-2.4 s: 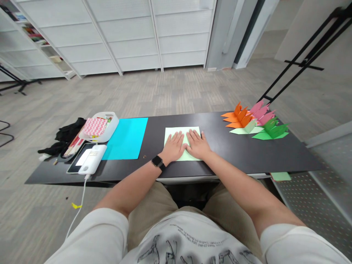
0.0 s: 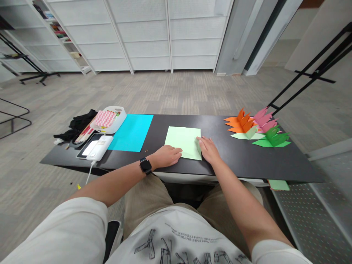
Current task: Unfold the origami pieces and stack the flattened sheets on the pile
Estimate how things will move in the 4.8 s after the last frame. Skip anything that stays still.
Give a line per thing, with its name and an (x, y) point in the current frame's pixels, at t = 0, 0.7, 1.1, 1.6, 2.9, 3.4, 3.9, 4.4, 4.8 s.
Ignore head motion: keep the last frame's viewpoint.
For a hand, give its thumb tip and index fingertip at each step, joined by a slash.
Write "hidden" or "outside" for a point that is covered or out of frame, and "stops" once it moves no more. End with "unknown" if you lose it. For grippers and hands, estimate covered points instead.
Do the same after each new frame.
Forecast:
light green paper sheet: (183, 142) (174, 129) (138, 118) (131, 136) stops
light green origami paper: (249, 134) (249, 134) (249, 134) (249, 134) (249, 134) (249, 134) (249, 134) (248, 133) (215, 125)
left hand: (179, 158)/(178, 158) (155, 117)/(158, 117) (139, 122)/(140, 115) (143, 137)/(142, 130) (148, 133)/(145, 127) unknown
right hand: (200, 141)/(195, 139) (191, 134)/(190, 136) (156, 125)/(158, 128) (145, 136)/(144, 136) (189, 133)/(188, 132) (190, 133)/(188, 133) (196, 131)/(194, 128) (253, 133)/(270, 128) (220, 122)/(224, 117)

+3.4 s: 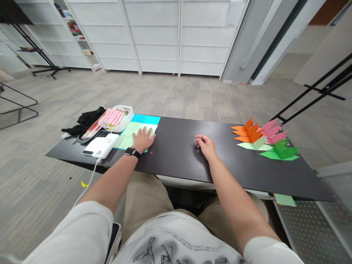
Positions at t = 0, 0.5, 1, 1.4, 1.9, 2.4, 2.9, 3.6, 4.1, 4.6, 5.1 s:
light green origami paper: (256, 144) (256, 144) (256, 144) (224, 133) (190, 137) (192, 137) (193, 138) (195, 133) (193, 128) stops
right hand: (197, 139)/(195, 138) (204, 137)/(202, 134) (261, 144)/(279, 140) (229, 131)/(234, 126) (196, 130)/(197, 126) (199, 128)/(198, 127) (202, 125)/(201, 131) (196, 130)/(197, 128) (195, 130)/(196, 133) stops

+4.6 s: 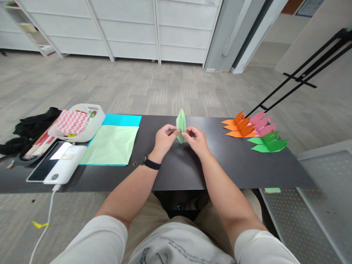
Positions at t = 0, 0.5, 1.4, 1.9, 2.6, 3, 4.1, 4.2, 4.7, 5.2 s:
light green origami paper: (181, 126) (182, 127) (185, 133) (186, 132) (183, 136) (183, 135) (187, 134) (188, 133) (186, 130) (183, 130)
left hand: (180, 130)/(177, 131) (182, 132)/(182, 131) (182, 134)/(184, 134) (182, 134)/(184, 134) (182, 135)/(182, 135) (182, 136)/(186, 134) (187, 139)/(182, 139) (187, 139)/(183, 137) (181, 133)/(179, 134) (182, 133)/(180, 135)
right hand: (182, 134)/(183, 133) (183, 134)/(184, 135) (186, 133)/(186, 130) (190, 131)/(186, 128) (188, 133)/(186, 134) (184, 136)/(185, 128) (186, 137)/(187, 136) (186, 136)/(188, 136) stops

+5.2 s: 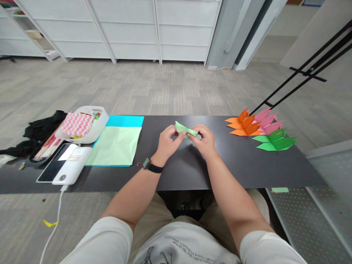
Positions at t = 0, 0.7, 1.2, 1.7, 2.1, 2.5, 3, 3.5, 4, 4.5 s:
light green origami paper: (185, 130) (187, 129) (187, 131) (188, 131) (187, 131) (186, 129) (186, 133) (175, 124) (182, 128) (185, 122)
left hand: (185, 133)/(183, 135) (183, 133)/(181, 131) (183, 132)/(178, 120) (183, 135)/(184, 136) (185, 135)/(181, 126) (183, 134)/(184, 129) (185, 134)/(183, 133) (172, 124)/(173, 123) (176, 127)/(176, 123) (172, 126)/(170, 129)
right hand: (188, 134)/(191, 136) (193, 129)/(194, 129) (192, 133)/(193, 129) (193, 132)/(195, 134) (194, 132)/(195, 135) (191, 133)/(192, 127) (193, 133)/(195, 132) (191, 132)/(188, 132) (192, 130)/(192, 133) (203, 124)/(203, 128)

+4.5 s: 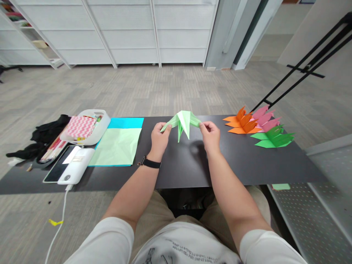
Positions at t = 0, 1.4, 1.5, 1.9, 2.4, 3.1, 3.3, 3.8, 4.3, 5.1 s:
light green origami paper: (183, 122) (181, 126) (181, 127) (184, 129) (185, 130) (190, 125) (188, 137) (184, 149) stops
left hand: (170, 125)/(169, 129) (167, 125)/(167, 129) (168, 125)/(168, 129) (170, 125)/(170, 130) (167, 124)/(166, 129) (156, 121)/(165, 126) (165, 124)/(166, 128) (172, 146)/(177, 139) (186, 151)/(185, 139) (185, 151)/(185, 139)
right hand: (200, 123)/(201, 127) (195, 127)/(198, 122) (196, 127)/(200, 122) (193, 132)/(195, 127) (202, 129)/(203, 128) (216, 123)/(212, 121) (210, 131)/(208, 132) (199, 153)/(194, 149) (192, 150)/(189, 141) (184, 148)/(184, 135)

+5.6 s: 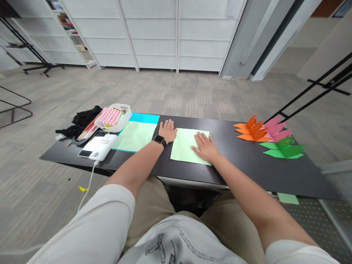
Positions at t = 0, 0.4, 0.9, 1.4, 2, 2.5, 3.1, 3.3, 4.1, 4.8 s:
light green origami paper: (191, 146) (191, 146) (191, 146) (191, 146) (191, 146) (191, 146) (191, 146) (191, 146) (191, 146) (178, 146)
left hand: (177, 129)/(174, 122) (195, 146)/(193, 136) (194, 146)/(193, 136) (182, 141)/(182, 131) (191, 170)/(197, 158) (200, 174)/(203, 162) (204, 178)/(207, 164) (207, 178)/(209, 164) (202, 152)/(201, 140) (179, 158)/(178, 143)
right hand: (192, 146)/(195, 135) (195, 146)/(194, 135) (203, 142)/(207, 132) (195, 149)/(198, 138) (198, 149)/(198, 139) (199, 149)/(198, 138) (201, 148)/(198, 139) (202, 147)/(198, 139) (202, 148)/(198, 139) (199, 148)/(199, 138)

